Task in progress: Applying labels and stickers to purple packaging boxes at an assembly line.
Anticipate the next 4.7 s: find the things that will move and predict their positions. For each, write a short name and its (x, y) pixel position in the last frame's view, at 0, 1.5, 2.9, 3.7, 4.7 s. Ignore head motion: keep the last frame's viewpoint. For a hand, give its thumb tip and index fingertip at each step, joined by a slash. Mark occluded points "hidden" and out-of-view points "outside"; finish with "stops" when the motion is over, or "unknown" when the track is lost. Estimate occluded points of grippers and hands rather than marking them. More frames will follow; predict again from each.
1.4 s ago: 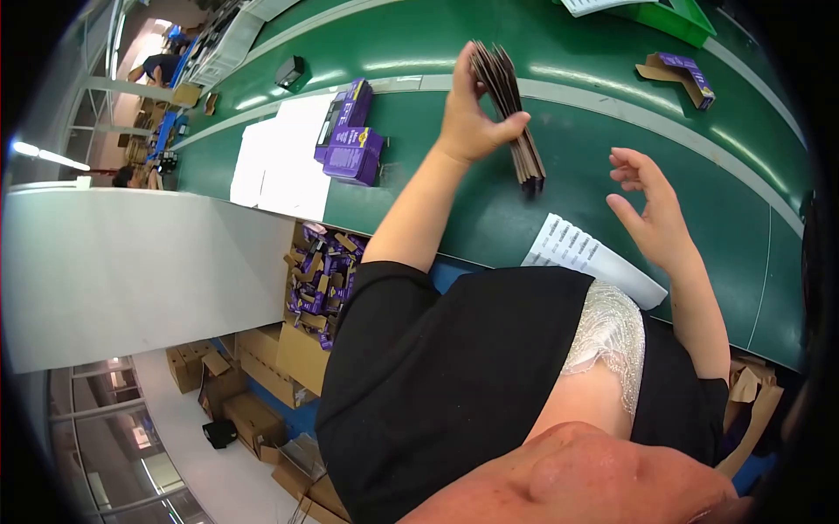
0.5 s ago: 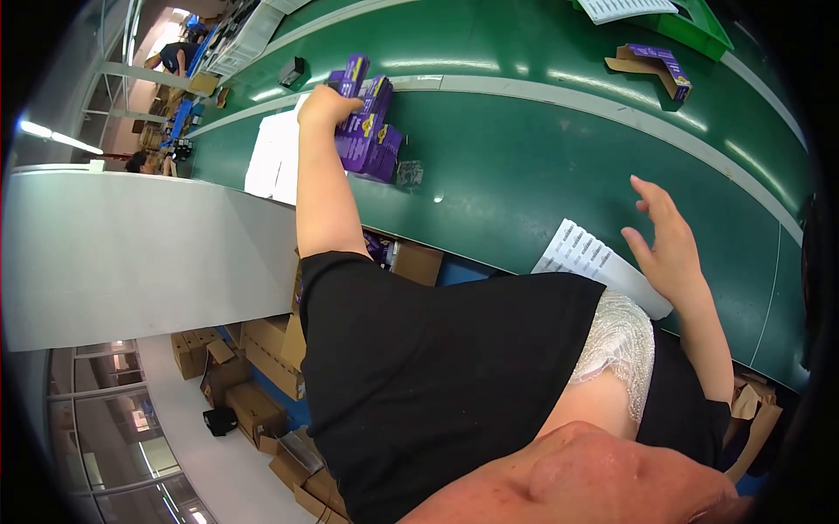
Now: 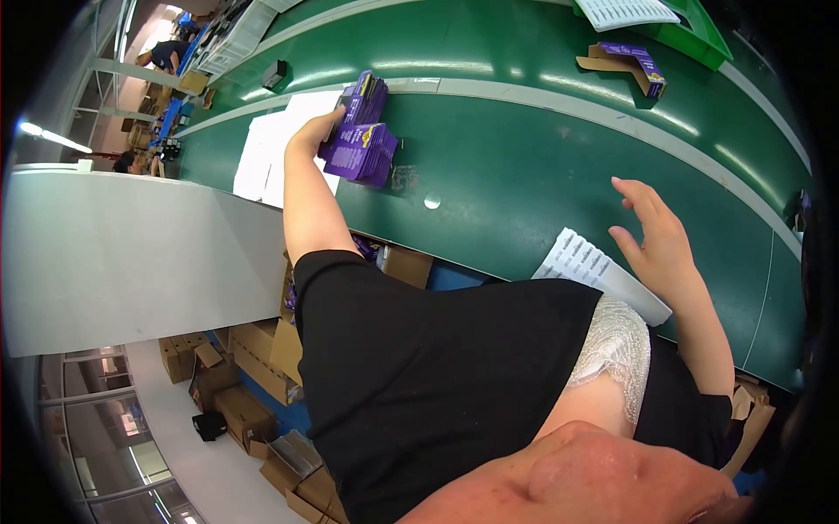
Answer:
thick stack of flat purple boxes: (359, 134) (681, 192) (735, 239) (766, 265) hidden
left hand: (349, 109)/(345, 125) (668, 215)/(676, 167) (741, 217)/(726, 244) (748, 211)/(732, 231) (555, 103)/(566, 121)
right hand: (622, 236)/(615, 184) (696, 237)/(737, 195) (728, 255)/(756, 232) (768, 272)/(781, 252) unknown

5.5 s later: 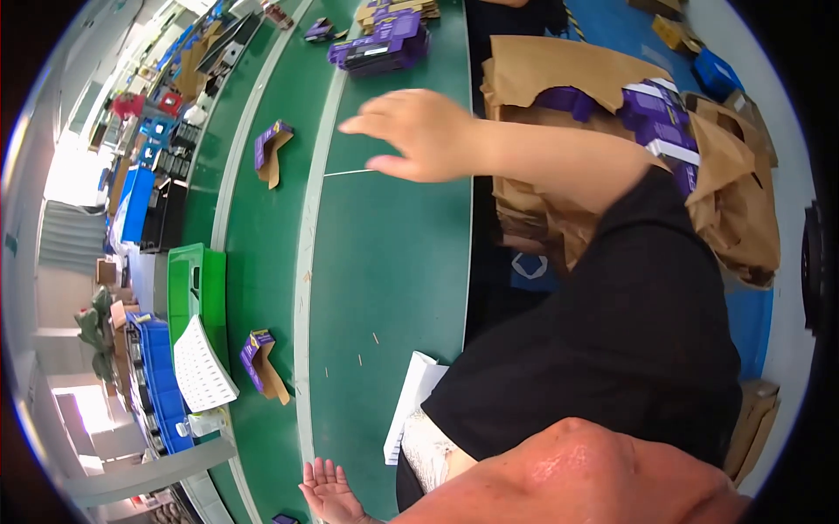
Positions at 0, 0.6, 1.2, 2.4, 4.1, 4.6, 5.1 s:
bundle of flat purple boxes: (669, 147) (683, 171) (681, 172) (670, 200) (660, 206) (631, 227) (357, 384)
white paper band: (673, 152) (680, 168) (677, 169) (671, 187) (653, 182) (624, 225) (352, 413)
left hand: (292, 478)/(298, 458) (321, 472)/(321, 450) (335, 468)/(329, 448) (338, 472)/(343, 448) unknown
right hand: (378, 155)/(351, 128) (697, 161)/(700, 160) (691, 176)/(696, 171) (669, 256)/(669, 248) (674, 185)/(665, 197) (656, 211)/(637, 215) (366, 370)/(327, 317)

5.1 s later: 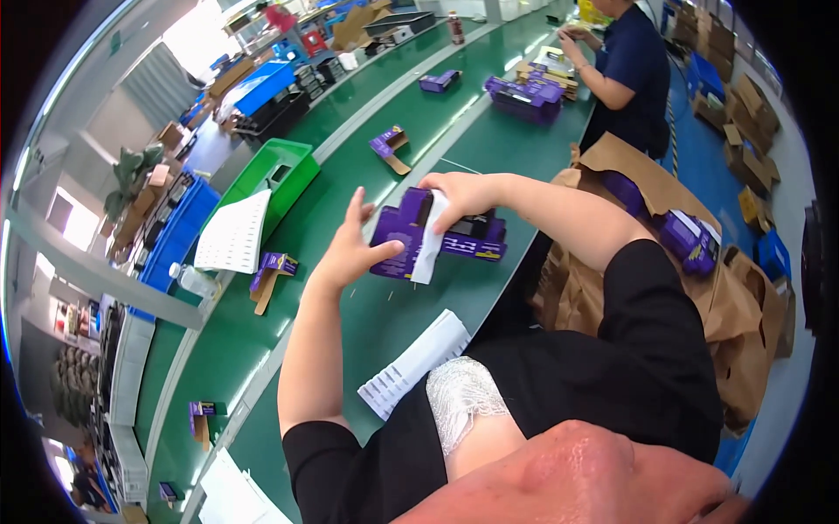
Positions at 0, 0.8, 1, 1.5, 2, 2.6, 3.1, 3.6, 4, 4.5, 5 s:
bundle of flat purple boxes: (433, 236) (425, 219) (435, 234) (448, 237) (454, 234) (451, 237) (450, 233) (446, 240) (437, 239) (450, 228) (460, 233)
white paper band: (430, 236) (416, 222) (415, 235) (422, 223) (431, 226) (424, 231) (419, 228) (423, 234) (406, 274) (477, 199) (385, 262)
left hand: (390, 243)/(359, 201) (397, 223)/(385, 199) (396, 225)/(386, 207) (425, 229)/(414, 230) (425, 235)/(411, 236) (421, 237)/(410, 240) (421, 235)/(415, 238) (420, 246)/(417, 248) (404, 257)/(396, 243) (446, 246)/(439, 204) (445, 241)/(443, 205)
right hand: (441, 234)/(427, 200) (423, 211)/(409, 193) (427, 219)/(424, 218) (434, 215)/(424, 201) (441, 224)/(429, 222) (438, 233)/(434, 229) (429, 227)/(429, 225) (420, 228)/(423, 232) (421, 224)/(423, 230) (474, 192)/(473, 198) (497, 208)/(495, 208)

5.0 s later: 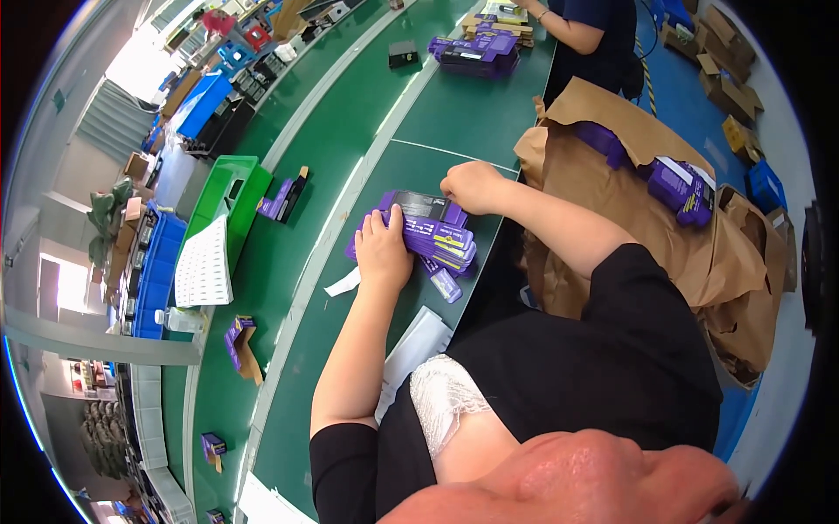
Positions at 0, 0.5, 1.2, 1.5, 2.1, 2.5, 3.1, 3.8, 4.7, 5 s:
bundle of flat purple boxes: (419, 233) (423, 238) (409, 238) (413, 233) (365, 239) (374, 238) (385, 233) (400, 226) (415, 240) (400, 228)
white paper band: (343, 283) (344, 263) (355, 275) (346, 229) (543, 256) hidden hidden hidden hidden hidden
left hand: (404, 246)/(393, 207) (405, 253)/(404, 211) (429, 235)/(438, 237) (432, 233)/(440, 234) (374, 232)/(384, 233) (377, 232)/(387, 234) (395, 221)/(403, 221) (412, 214)/(417, 219) (423, 231)/(441, 233) (404, 252)/(407, 245)
right hand: (457, 198)/(456, 197) (466, 204)/(458, 205) (446, 214)/(444, 217) (463, 220)/(453, 222) (530, 296)/(515, 301) (471, 184)/(455, 180) (476, 270)/(469, 269) (628, 250)/(626, 246) (408, 216)/(416, 227) (381, 212)/(388, 220)

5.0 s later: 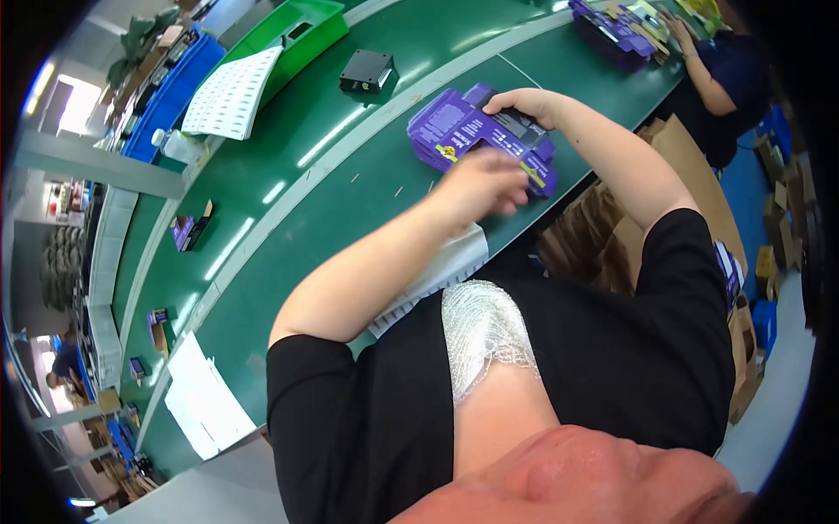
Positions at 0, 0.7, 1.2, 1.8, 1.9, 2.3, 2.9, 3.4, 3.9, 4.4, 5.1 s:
bundle of flat purple boxes: (480, 136) (451, 150) (452, 158) (452, 158) (452, 158) (452, 158) (439, 161) (403, 209) stops
white sheet of barcode labels: (439, 272) (439, 272) (409, 306) (435, 351) (462, 341) (456, 308) (438, 282) (438, 282) (431, 294) (425, 284) (437, 268)
left hand: (505, 156)/(502, 152) (413, 189)/(406, 176) (372, 332)/(368, 315) (405, 404)/(402, 404) (415, 402)/(412, 401) (413, 360)/(411, 354) (389, 171)/(378, 167) (336, 258)/(327, 242) (390, 339)/(386, 340) (369, 325)/(368, 328) (345, 256)/(344, 248)
right hand: (486, 108)/(484, 120) (433, 117)/(408, 104) (426, 312)/(401, 291) (468, 370)/(441, 363) (496, 306)/(467, 285) (518, 105)/(519, 88) (456, 116)/(467, 107) (428, 162)/(441, 134) (401, 333)/(393, 327) (405, 335)/(398, 336) (349, 229)/(313, 191)

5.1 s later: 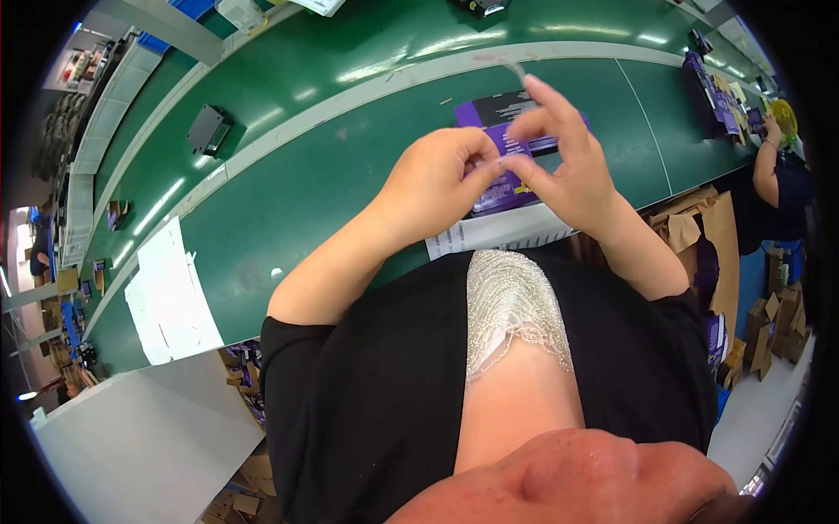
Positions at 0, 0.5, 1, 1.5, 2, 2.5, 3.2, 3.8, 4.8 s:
small white barcode label: (498, 162) (494, 99) (491, 98) (496, 98) (502, 91) (469, 70) (348, 153) stops
small white barcode label: (506, 64) (487, 39) (485, 39) (495, 34) (509, 29) outside (507, 91) (509, 89) (524, 87)
flat purple box: hidden (510, 148) (510, 148) (510, 148) (510, 148) (473, 131) (355, 181) stops
left hand: (491, 173)/(488, 163) (488, 135)/(481, 111) (486, 132)/(478, 107) (491, 127)/(494, 96) (505, 111)/(502, 83) (453, 68)/(456, 56) (487, 122)/(489, 101) (492, 117)/(496, 96) (519, 115)/(511, 71)
right hand: (518, 145)/(528, 80) (503, 82)/(507, 48) (501, 84)/(503, 49) (519, 89)/(517, 48) (542, 95)/(535, 42) (551, 92)/(544, 25) (521, 83)/(530, 91) (521, 82)/(530, 91) (557, 128)/(551, 94)

